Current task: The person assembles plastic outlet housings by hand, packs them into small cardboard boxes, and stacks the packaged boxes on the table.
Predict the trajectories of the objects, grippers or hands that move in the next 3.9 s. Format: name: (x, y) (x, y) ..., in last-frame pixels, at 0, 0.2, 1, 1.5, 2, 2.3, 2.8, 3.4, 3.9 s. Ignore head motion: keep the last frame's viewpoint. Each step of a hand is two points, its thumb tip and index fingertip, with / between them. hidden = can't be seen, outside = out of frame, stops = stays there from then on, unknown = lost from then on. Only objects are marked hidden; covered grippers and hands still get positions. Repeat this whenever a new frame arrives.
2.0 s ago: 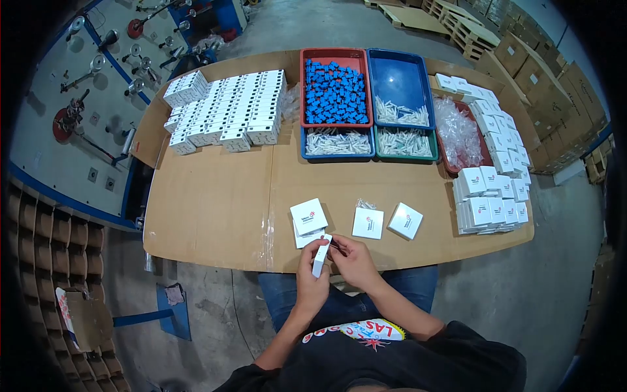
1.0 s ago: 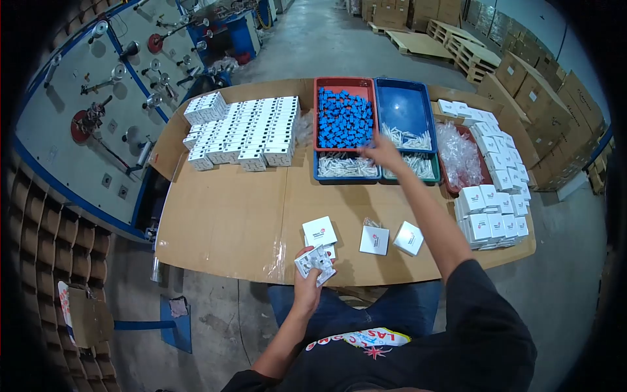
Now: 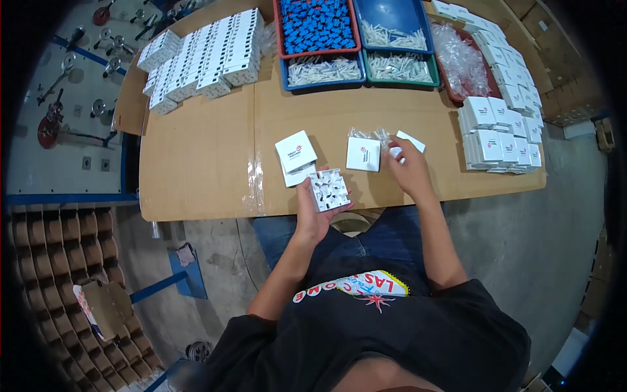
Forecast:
white housing cover with logo: (363, 154) (362, 154) (369, 148) (360, 169) (349, 180) (355, 169) (356, 165) (359, 163) (363, 161)
white plastic housing base: (328, 189) (334, 187) (334, 181) (345, 179) (342, 182) (350, 175) (353, 171) hidden hidden
white housing cover with logo: (296, 151) (296, 151) (296, 151) (296, 151) (296, 151) (296, 151) (296, 149) (347, 171) (339, 183)
white plastic housing base: hidden hidden hidden hidden hidden hidden hidden (340, 173) (334, 186)
left hand: (304, 176)/(329, 168) (317, 172)/(340, 171) (316, 170)/(340, 171) (327, 164)/(351, 166) (327, 165)/(350, 169) (330, 181)/(329, 184) (296, 171)/(275, 138) (357, 211)/(323, 158) (321, 169)/(348, 166)
right hand: (386, 154)/(390, 140) (362, 180)/(361, 156) (367, 168)/(372, 140) (360, 189)/(358, 157) (349, 202)/(344, 168) (354, 188)/(354, 159) (357, 170)/(363, 165) (339, 175)/(344, 148) (334, 202)/(334, 166)

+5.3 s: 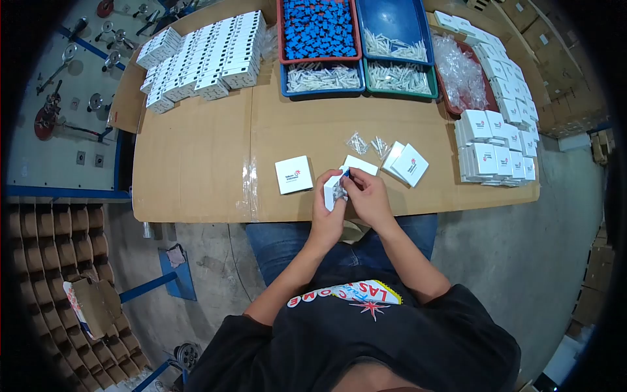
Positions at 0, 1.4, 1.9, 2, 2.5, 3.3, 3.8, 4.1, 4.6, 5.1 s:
white housing cover with logo: (361, 168) (361, 168) (352, 177) (355, 178) (358, 184) stops
white housing cover with logo: (409, 165) (409, 165) (409, 165) (409, 165) (399, 161) (325, 171) (326, 145) (331, 148) stops
white plastic housing base: (334, 191) (320, 181) (308, 184) (310, 185) (322, 180) hidden hidden hidden hidden hidden
white housing cover with logo: (294, 174) (294, 174) (294, 174) (294, 174) (294, 174) (294, 174) (294, 178) (297, 183) (297, 203) (305, 201)
white plastic housing base: hidden hidden hidden hidden hidden hidden hidden (291, 186) (300, 202) (305, 203)
small clear bag of screws: (339, 192) (349, 157) (381, 125) stops
left hand: (342, 199)/(339, 173) (310, 171)/(314, 160) (286, 175)/(306, 163) (287, 173)/(308, 164) (302, 168)/(327, 163) (286, 172)/(304, 179) (304, 193)/(282, 163) (308, 200)/(288, 174) (284, 179)/(316, 180) (291, 181)/(317, 177)
right hand: (341, 179)/(339, 178) (354, 161)/(355, 158) (349, 195)/(348, 167) (353, 195)/(351, 168) (397, 174)/(403, 151) (318, 189)/(314, 161) (314, 156)/(321, 133) (290, 200)/(299, 164) (302, 217)/(296, 180) (304, 215)/(301, 179)

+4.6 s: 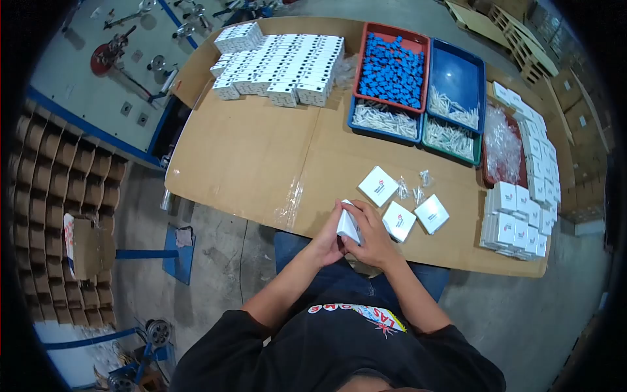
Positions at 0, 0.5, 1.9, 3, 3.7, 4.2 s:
white housing cover with logo: (349, 224) (354, 225) (407, 206) stops
white plastic housing base: (344, 225) (350, 227) (354, 218) (325, 213) (347, 210) (343, 207)
small clear bag of screws: hidden hidden (355, 220) (326, 207) (380, 202) (414, 167)
left hand: (335, 201)/(361, 211) (342, 204)/(365, 208) (361, 226)/(364, 202) (330, 218)/(325, 194) (341, 195)/(350, 192) (338, 195)/(334, 195)
right hand: (343, 239)/(348, 205) (345, 237)/(353, 205) (364, 210)/(368, 202) (409, 80)/(416, 77) (386, 202)/(385, 202) (369, 200)/(378, 171)

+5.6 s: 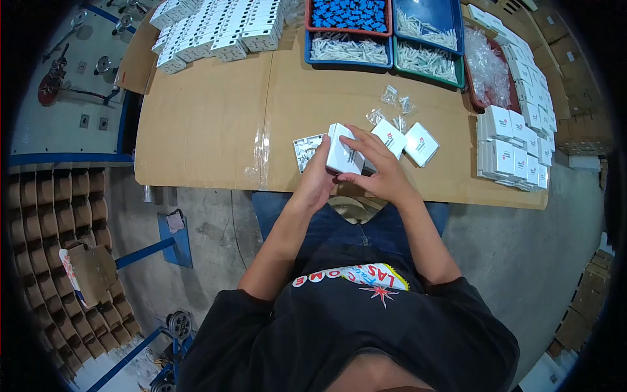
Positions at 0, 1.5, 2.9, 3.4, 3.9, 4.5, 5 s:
white housing cover with logo: (346, 150) (373, 157) (545, 178) stops
white housing cover with logo: (420, 144) (420, 144) (420, 144) (420, 144) (428, 152) (401, 162) (391, 163)
white plastic housing base: hidden hidden hidden hidden (424, 150) (385, 161) (385, 164)
left hand: (326, 136)/(345, 136) (362, 157)/(365, 152) (382, 175)/(386, 168) (370, 169)/(370, 168) (384, 159)/(396, 166) (374, 140)/(395, 148) (372, 142)/(395, 148)
right hand: (344, 181)/(343, 139) (378, 164)/(386, 142) (540, 180)/(549, 183) (438, 159)/(449, 136) (425, 172)/(435, 142) (400, 186)/(410, 153) (390, 192)/(396, 157)

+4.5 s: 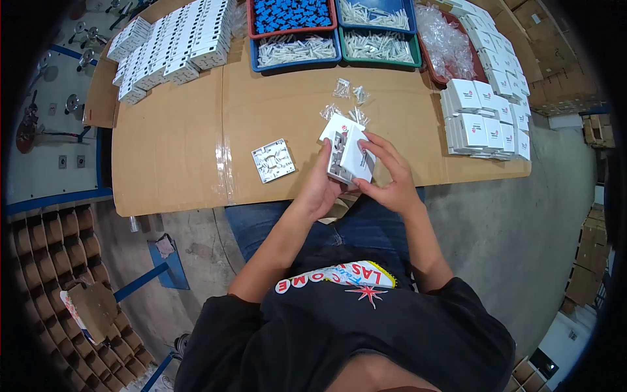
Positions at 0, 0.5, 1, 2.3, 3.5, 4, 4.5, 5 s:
white housing cover with logo: (341, 158) (341, 158) (341, 158) (341, 158) (341, 158) (338, 158) (341, 158) (352, 174)
left hand: (323, 138)/(350, 141) (322, 141)/(350, 142) (324, 141)/(350, 143) (347, 165)/(352, 157) (322, 167)/(313, 151) (288, 183)/(258, 143) (304, 170)/(301, 162) (320, 165)/(340, 171)
right hand: (358, 181)/(362, 145) (349, 188)/(348, 151) (351, 188)/(348, 154) (361, 189)/(367, 153) (433, 120)/(438, 111) (341, 170)/(352, 159) (342, 173)/(353, 146) (354, 192)/(359, 163)

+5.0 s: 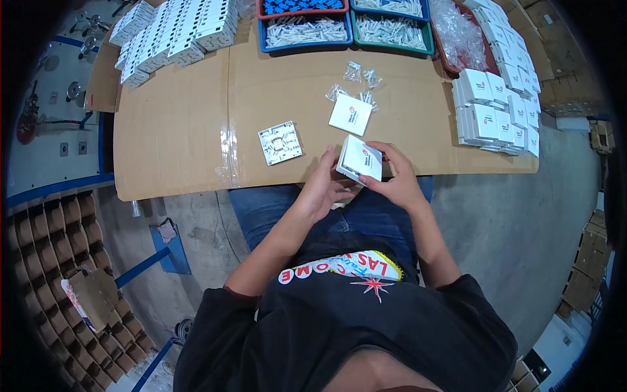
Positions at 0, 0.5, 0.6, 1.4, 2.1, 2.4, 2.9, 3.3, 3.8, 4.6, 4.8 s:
white housing cover with logo: (362, 159) (364, 143) (357, 145) (346, 147) (370, 161) (370, 161) (440, 129) (526, 149) (523, 139) (522, 132) (522, 132)
white plastic housing base: (356, 165) (345, 155) (342, 154) (354, 159) (365, 163) (363, 159) hidden hidden hidden hidden hidden
left hand: (330, 148)/(350, 155) (327, 136)/(357, 136) (323, 135)/(352, 134) (344, 150)/(347, 139) (376, 176)/(373, 165) (373, 171)/(374, 165) (375, 153)/(376, 141) (374, 162)/(377, 155) (378, 170)/(381, 163) (361, 169)/(364, 164) (331, 167)/(327, 160)
right hand: (364, 177)/(369, 148) (361, 167)/(365, 131) (357, 171)/(359, 135) (349, 174)/(348, 142) (394, 121)/(377, 140) (382, 122)/(375, 137) (430, 150)/(450, 130) (515, 148)/(528, 152) (514, 139)/(526, 142) (471, 128)/(479, 120) (381, 131)/(386, 115)

